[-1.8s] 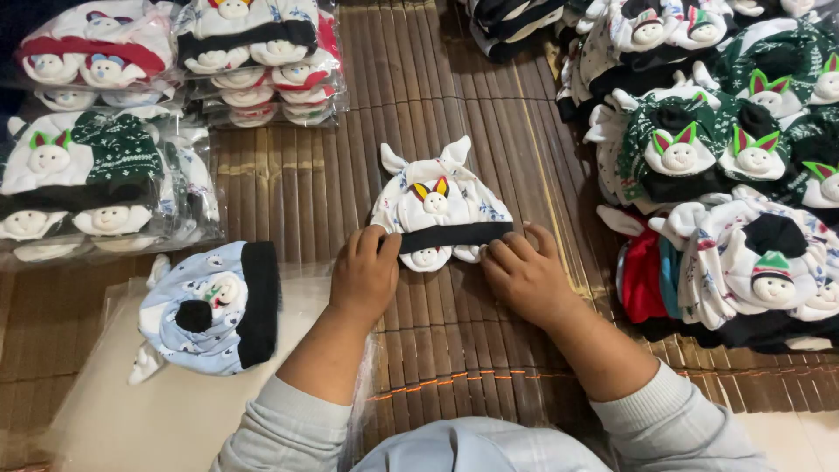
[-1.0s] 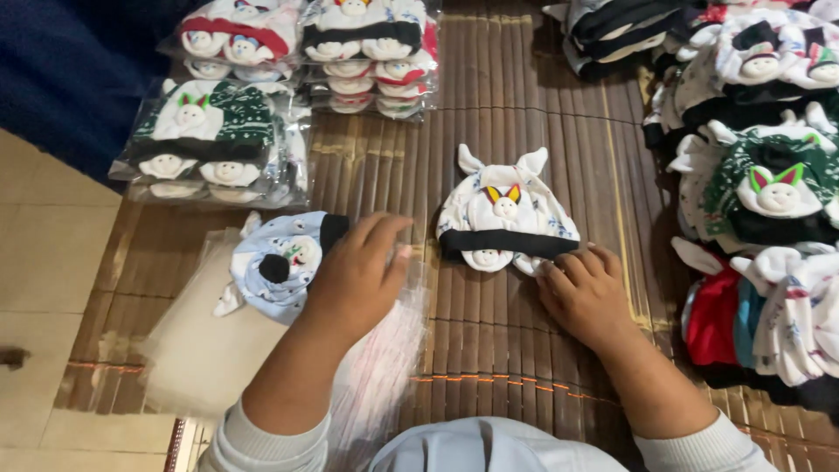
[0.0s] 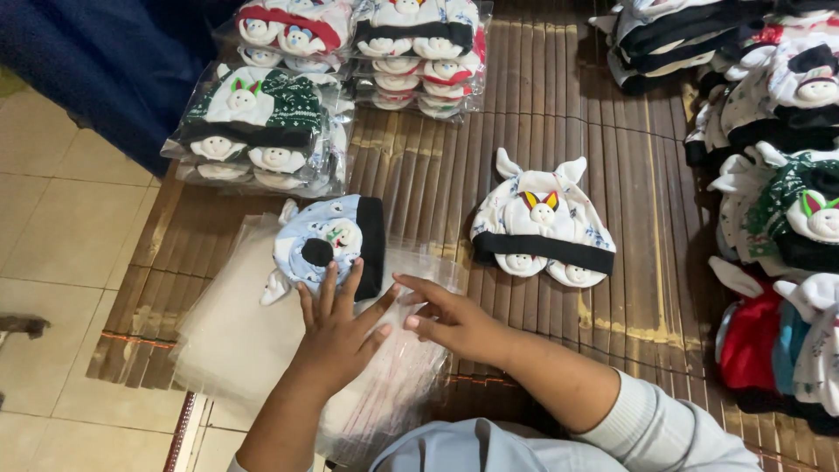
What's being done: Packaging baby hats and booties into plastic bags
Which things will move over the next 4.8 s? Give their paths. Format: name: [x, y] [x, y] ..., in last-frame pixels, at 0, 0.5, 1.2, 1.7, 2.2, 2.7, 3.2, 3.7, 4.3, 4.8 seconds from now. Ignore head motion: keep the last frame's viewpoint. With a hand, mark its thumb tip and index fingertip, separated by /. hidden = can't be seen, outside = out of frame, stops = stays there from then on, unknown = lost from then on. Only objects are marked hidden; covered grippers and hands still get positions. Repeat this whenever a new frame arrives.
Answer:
white bunny hat and booties set with black brim: [543, 222] [543, 222] [543, 222] [543, 222] [543, 222] [546, 216] [609, 243] [619, 249] [637, 253] [640, 252]
clear plastic bag: [354, 325] [390, 316] [560, 267] [552, 258] [506, 254] [492, 254] [474, 260] [469, 247] [479, 236] [479, 236]
left hand: [388, 328]/[394, 286] [383, 319]/[383, 274] [383, 299]/[372, 255] [384, 315]/[381, 272] [473, 295]/[468, 255] [476, 272]/[457, 242] [454, 266]/[444, 235] [500, 249]/[533, 222] [584, 279]/[590, 268] [600, 277]/[620, 267]
right hand: [413, 326]/[398, 277] [478, 270]/[473, 280] [662, 248]/[642, 256] [651, 255]/[635, 256] [656, 251]/[671, 215] [583, 241]/[602, 240] [645, 258]/[657, 247] [661, 257]/[677, 243] [651, 262]/[684, 236] [635, 273]/[657, 240]

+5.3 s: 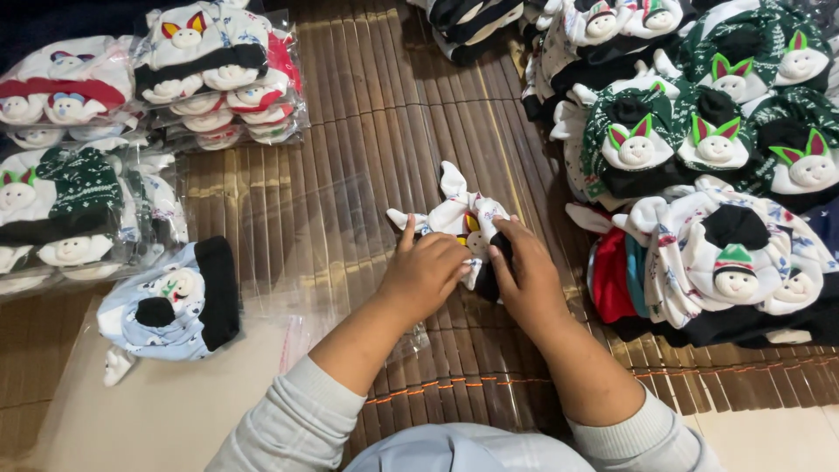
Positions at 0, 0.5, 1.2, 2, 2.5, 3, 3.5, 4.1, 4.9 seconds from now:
white bunny hat and booties set with black brim: [473, 241] [471, 235] [468, 234] [467, 240] [468, 236] [474, 236] [436, 328] [439, 287] [444, 262]
clear plastic bag: [330, 269] [330, 269] [331, 282] [314, 261] [314, 245] [321, 223] [329, 214] [334, 215] [324, 210]
left hand: [469, 268]/[466, 257] [469, 256]/[466, 244] [363, 377]/[355, 338] [350, 339]/[353, 325] [346, 311]/[346, 303] [377, 286]/[359, 272] [384, 282]/[364, 252] [385, 289]/[373, 263] [398, 284]/[383, 268]
right hand: [490, 252]/[493, 224] [467, 284]/[470, 232] [475, 277]/[473, 236] [471, 272]/[476, 237] [472, 271]/[478, 234] [489, 266]/[500, 230] [490, 360]/[473, 313] [477, 306]/[467, 267] [469, 283]/[482, 247]

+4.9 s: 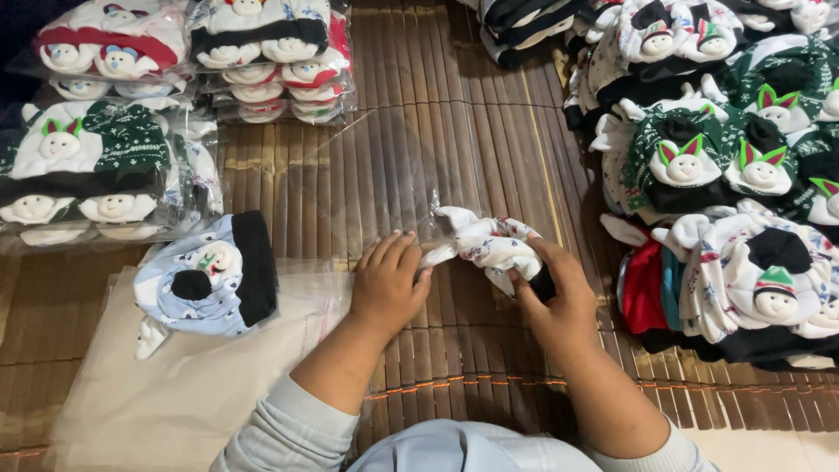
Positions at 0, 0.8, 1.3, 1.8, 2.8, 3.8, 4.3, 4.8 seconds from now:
white bunny hat and booties set with black brim: [498, 250] [468, 264] [459, 268] [444, 264] [478, 223] [476, 224] [456, 223] [463, 223]
clear plastic bag: [370, 190] [362, 193] [363, 194] [380, 222] [466, 224] [461, 222] stops
left hand: [432, 271]/[419, 254] [405, 244]/[408, 243] [415, 266]/[415, 231] [430, 261]/[417, 217] [549, 289]/[544, 237] [530, 283]/[526, 233] [510, 275]/[512, 231] [513, 280]/[516, 234]
right hand: [510, 275]/[528, 241] [479, 305]/[480, 269] [467, 302]/[469, 268] [452, 310]/[447, 280] [513, 272]/[514, 236] [495, 265]/[497, 229] [484, 268]/[494, 223] [515, 275]/[518, 272]

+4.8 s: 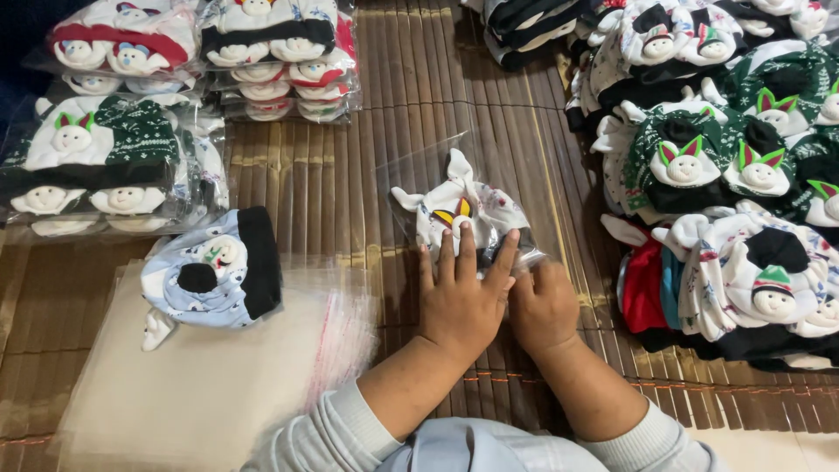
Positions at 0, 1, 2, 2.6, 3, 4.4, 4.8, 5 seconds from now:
white bunny hat and booties set with black brim: [465, 220] [453, 194] [457, 192] [457, 195] [458, 206] [452, 194] stops
clear plastic bag: [459, 220] [453, 207] [456, 203] [458, 207] [464, 225] [455, 208] stops
left hand: [515, 276]/[518, 231] [522, 283]/[532, 243] [500, 300]/[484, 243] [419, 255]/[396, 215] [410, 257]/[394, 218] [506, 286]/[505, 287] [503, 280]/[505, 277] [496, 290]/[494, 282]
right hand: [517, 272]/[519, 269] [435, 256]/[430, 225] [495, 320]/[480, 270] [528, 236]/[530, 237] [536, 264]/[540, 260] [446, 256]/[473, 214] [469, 278]/[471, 233] [496, 345]/[487, 321]

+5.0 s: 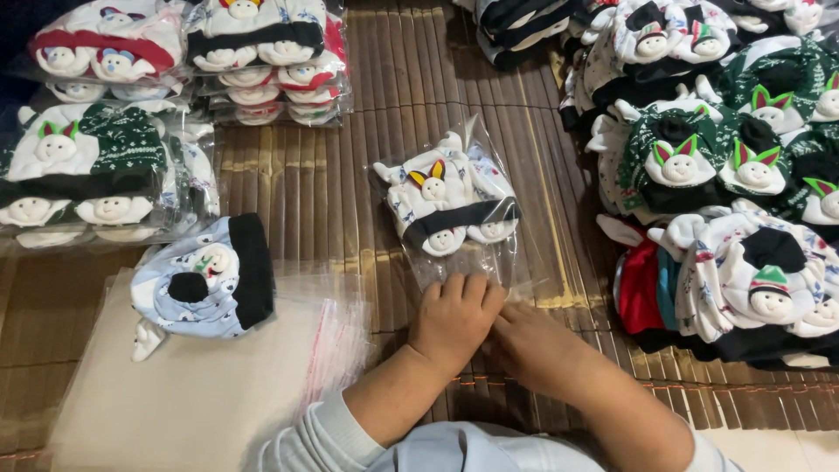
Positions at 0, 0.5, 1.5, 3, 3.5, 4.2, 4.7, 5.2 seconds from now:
white bunny hat and booties set with black brim: [447, 198] [445, 198] [443, 199] [449, 209] [449, 211] [456, 216] [449, 212] [445, 211]
clear plastic bag: [451, 212] [448, 217] [448, 222] [448, 236] [450, 238] [458, 240] [451, 238] [450, 234]
left hand: [489, 294]/[487, 286] [398, 244]/[380, 228] [383, 227]/[371, 209] [448, 208]/[443, 169] [447, 209]/[441, 165] [435, 200]/[436, 188] [385, 264]/[375, 249] [385, 265]/[384, 261]
right hand: [491, 349]/[482, 325] [524, 221]/[524, 233] [514, 210]/[515, 214] [456, 200]/[453, 171] [454, 206]/[452, 171] [506, 199]/[511, 174] [526, 260]/[526, 260] [520, 263]/[521, 262]

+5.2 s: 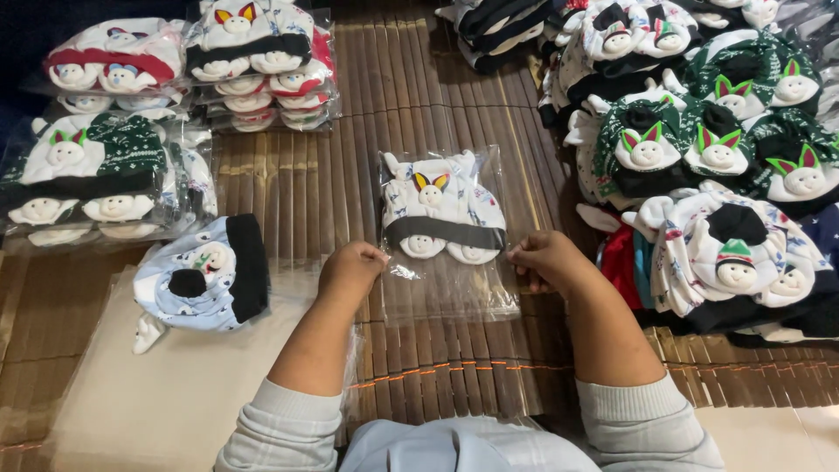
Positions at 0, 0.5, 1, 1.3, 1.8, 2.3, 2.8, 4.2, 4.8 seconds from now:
white bunny hat and booties set with black brim: [439, 210] [444, 213] [443, 208] [441, 203] [440, 206] [438, 206] [445, 204] [449, 225] [447, 220]
clear plastic bag: [444, 232] [450, 236] [447, 229] [443, 225] [443, 228] [441, 225] [447, 207] [450, 225] [450, 220]
left hand: [381, 263]/[380, 260] [387, 270]/[385, 268] [381, 259]/[385, 257] [375, 247]/[382, 245] [387, 256]/[388, 257] [380, 257]/[386, 253] [385, 246]/[389, 241] [388, 270]/[380, 263] [448, 207]/[436, 166]
right hand: [514, 259]/[515, 258] [520, 267]/[521, 266] [524, 260]/[525, 256] [519, 251]/[519, 248] [514, 258]/[513, 258] [517, 253]/[515, 254] [535, 240]/[532, 235] [516, 279]/[521, 276] [452, 218]/[458, 175]

